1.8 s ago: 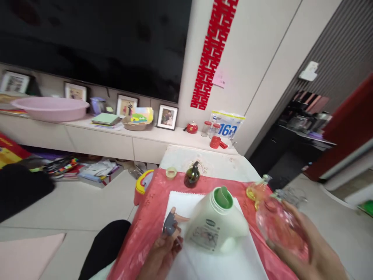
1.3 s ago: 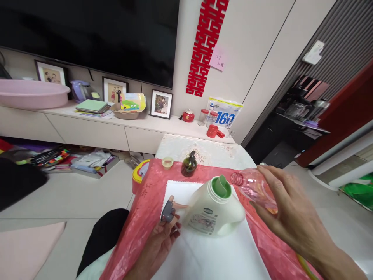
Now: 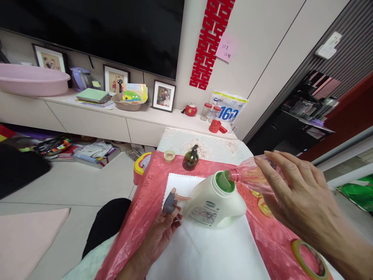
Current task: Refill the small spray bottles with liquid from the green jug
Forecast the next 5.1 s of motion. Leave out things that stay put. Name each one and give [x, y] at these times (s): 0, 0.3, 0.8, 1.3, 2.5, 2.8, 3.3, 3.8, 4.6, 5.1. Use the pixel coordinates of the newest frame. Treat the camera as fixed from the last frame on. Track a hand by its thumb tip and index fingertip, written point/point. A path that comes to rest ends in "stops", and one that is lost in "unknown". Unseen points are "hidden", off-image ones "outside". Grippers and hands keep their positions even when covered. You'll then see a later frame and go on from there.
pink clear spray bottle: [255, 175] [254, 174] [255, 172] [256, 171] [267, 162] [268, 160] [264, 169] [238, 210] [205, 261] [185, 263]
grey spray head with pink trigger: [171, 202] [171, 202] [171, 202] [171, 202] [171, 202] [171, 202] [171, 203] [158, 198] [159, 205] [160, 220]
left hand: [173, 214]/[174, 204] [173, 215]/[174, 204] [173, 214]/[174, 204] [173, 215]/[174, 205] [173, 215]/[174, 205] [173, 214]/[174, 204] [173, 214]/[174, 205] [162, 211]/[162, 206] [165, 222]/[164, 207] [166, 236]/[165, 220]
right hand: [268, 179]/[260, 161] [269, 178]/[260, 160] [269, 178]/[259, 159] [270, 176]/[258, 159] [276, 174]/[254, 158] [278, 172]/[253, 157] [270, 175]/[252, 164] unknown

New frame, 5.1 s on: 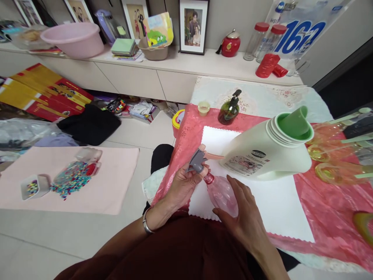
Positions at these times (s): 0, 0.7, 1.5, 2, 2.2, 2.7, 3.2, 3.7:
pink clear spray bottle: [222, 195] [221, 195] [220, 197] [217, 198] [216, 197] [215, 200] [215, 205] [213, 204]
grey spray head with pink trigger: [198, 160] [201, 162] [200, 164] [198, 163] [200, 163] [200, 165] [202, 166] [202, 167]
left hand: [205, 173]/[203, 162] [206, 174]/[206, 168] [206, 179]/[207, 173] [205, 176]/[207, 171] [205, 175]/[206, 170] [208, 176]/[208, 173] [209, 178]/[210, 170] [210, 174]/[208, 172]
right hand: [220, 202]/[228, 177] [219, 203]/[226, 177] [217, 205]/[224, 178] [213, 205]/[221, 178] [214, 204]/[220, 179] [213, 206]/[219, 180] [219, 209]/[214, 182] [218, 206]/[211, 179]

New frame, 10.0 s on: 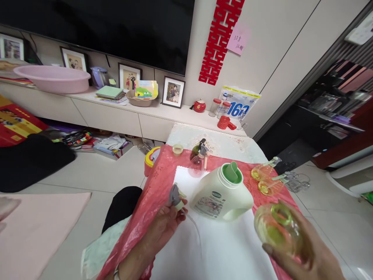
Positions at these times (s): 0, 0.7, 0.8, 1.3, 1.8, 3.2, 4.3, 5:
yellow clear spray bottle: [281, 232] [265, 172] [263, 171] [259, 166] [261, 165] [268, 157] hidden [208, 255]
grey spray head with pale yellow trigger: [175, 197] [178, 201] [178, 201] [178, 202] [178, 202] [178, 202] [168, 196] [161, 192]
left hand: [177, 208]/[180, 199] [180, 211]/[182, 204] [181, 211]/[183, 204] [181, 212]/[183, 205] [181, 212]/[184, 205] [181, 212]/[184, 205] [171, 205]/[172, 198] [167, 204]/[166, 196]
right hand: [269, 234]/[280, 205] [273, 181]/[269, 156] [273, 179]/[268, 155] [274, 170]/[263, 151] [276, 168]/[265, 149] [278, 159]/[264, 146] unknown

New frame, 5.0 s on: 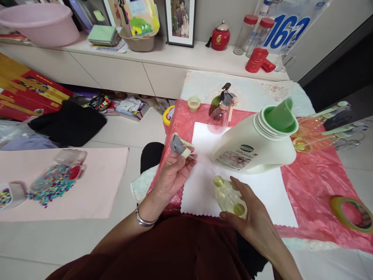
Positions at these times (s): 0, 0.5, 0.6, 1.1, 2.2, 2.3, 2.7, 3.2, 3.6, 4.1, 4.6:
yellow clear spray bottle: [230, 198] [221, 194] [220, 194] [221, 197] [218, 196] [217, 198] [214, 197] [216, 205] [214, 203] stops
grey spray head with pale yellow trigger: [179, 145] [198, 159] [199, 159] [200, 160] [200, 160] [200, 160] [198, 158] [202, 159] stops
left hand: [187, 157]/[185, 149] [205, 174]/[204, 164] [206, 175]/[204, 165] [206, 177]/[205, 166] [206, 178]/[209, 165] [206, 177]/[209, 166] [204, 172]/[207, 165] [201, 175]/[205, 165] [204, 175]/[207, 168] [201, 170]/[204, 171] [204, 173]/[208, 169]
right hand: [226, 207]/[232, 178] [215, 202]/[224, 174] [215, 202]/[223, 175] [216, 202]/[223, 176] [216, 201]/[220, 175] [218, 200]/[218, 176] [214, 201]/[215, 176] [226, 195]/[210, 185] [223, 197]/[209, 183] [224, 195]/[209, 181] [226, 193]/[210, 183]

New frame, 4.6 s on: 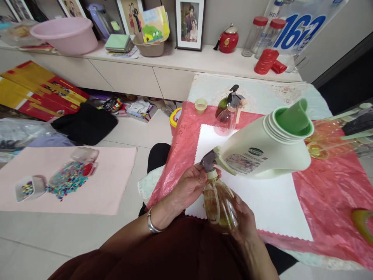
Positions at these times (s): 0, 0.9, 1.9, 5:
yellow clear spray bottle: [220, 205] [220, 202] [221, 209] [247, 110]
grey spray head with pale yellow trigger: [209, 160] [211, 160] [205, 168] [258, 91]
yellow clear spray bottle with grey sprayer: [322, 149] [322, 149] [322, 149] [344, 145]
left hand: [210, 175]/[214, 171] [212, 173]/[214, 169] [213, 184]/[215, 172] [208, 160]/[211, 159]
right hand: [233, 198]/[215, 186] [233, 196]/[218, 183] [235, 203]/[218, 187] [318, 141]/[332, 143]

